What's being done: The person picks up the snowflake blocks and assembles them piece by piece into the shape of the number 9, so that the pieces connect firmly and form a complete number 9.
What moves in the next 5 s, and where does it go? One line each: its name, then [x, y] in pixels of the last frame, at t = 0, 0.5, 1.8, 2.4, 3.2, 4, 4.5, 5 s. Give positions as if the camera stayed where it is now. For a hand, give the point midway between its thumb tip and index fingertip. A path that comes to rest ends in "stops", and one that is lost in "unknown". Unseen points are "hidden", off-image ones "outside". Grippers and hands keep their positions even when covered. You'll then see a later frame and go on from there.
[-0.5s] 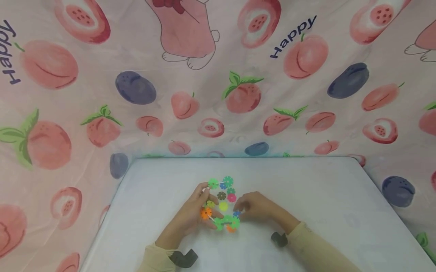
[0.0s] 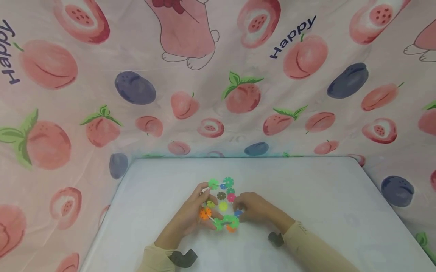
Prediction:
blue snowflake block: [238, 214] [235, 203] [234, 186] [236, 194] [235, 196] [231, 188] stops
right hand: [238, 215] [237, 202] [237, 193] [233, 190] [234, 195] [235, 190] [235, 225] [233, 219]

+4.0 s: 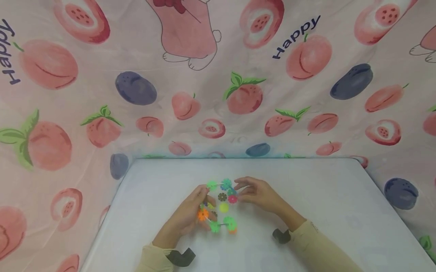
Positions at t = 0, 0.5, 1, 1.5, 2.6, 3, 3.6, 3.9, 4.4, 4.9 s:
orange snowflake block: [232, 230] [232, 230] hidden hidden [239, 191] [238, 189] stops
right hand: [236, 192] [236, 227] [234, 221] [233, 218] [241, 189] [240, 188] [237, 188] stops

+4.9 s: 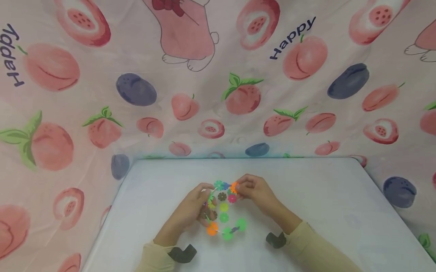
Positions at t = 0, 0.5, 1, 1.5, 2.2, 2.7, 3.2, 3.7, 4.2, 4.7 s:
blue snowflake block: [228, 187] [227, 188] hidden hidden [220, 188] [217, 187] [215, 188] stops
orange snowflake block: [234, 187] [235, 189] [232, 189] [231, 186] [228, 188] [225, 186] [223, 186] [222, 187] stops
right hand: [236, 187] [235, 189] [233, 188] [231, 187] [230, 186] [234, 186] [232, 198] [236, 201] [236, 198] [235, 194]

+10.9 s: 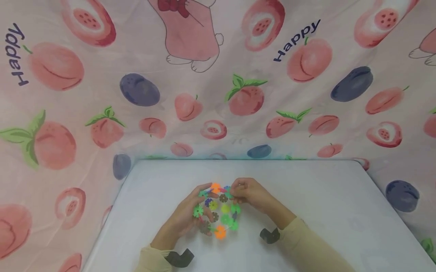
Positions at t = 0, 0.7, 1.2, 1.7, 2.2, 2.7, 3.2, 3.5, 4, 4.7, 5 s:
orange snowflake block: [216, 188] [216, 186] [210, 184] [212, 183] [211, 183] [211, 184] [210, 182] [211, 182] [211, 181] [208, 188] [206, 189]
pink snowflake block: [223, 191] [224, 188] [219, 186] [219, 186] [219, 186] [219, 186] [217, 183] [218, 183] [218, 182] [215, 186] [213, 186]
teal snowflake block: [230, 191] [231, 191] [226, 189] [227, 189] [226, 189] [226, 189] [225, 186] [225, 185] [226, 183] [222, 184] [220, 184]
white snowflake block: hidden hidden hidden hidden hidden [239, 190] [236, 189] [234, 189] [233, 189] [230, 186] [228, 187]
left hand: [211, 190] [210, 189] [204, 187] [204, 187] [204, 186] [205, 187] [203, 185] [204, 185] [205, 184] [210, 193] [211, 192]
right hand: [231, 191] [232, 190] [235, 193] [233, 205] [236, 203] [237, 193] [236, 190] [233, 190] [233, 190] [231, 188] [229, 189]

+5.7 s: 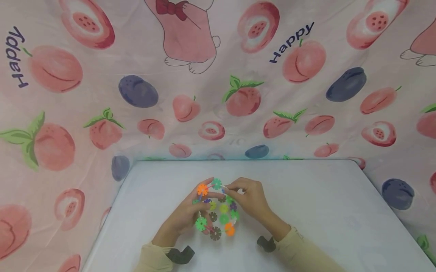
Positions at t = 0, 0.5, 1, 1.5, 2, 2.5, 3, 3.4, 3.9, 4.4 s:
left hand: [212, 191] [214, 189] [213, 185] [207, 182] [208, 187] [209, 187] [211, 189] [212, 186] [212, 184] [210, 183]
right hand: [225, 190] [225, 192] [226, 189] [233, 187] stops

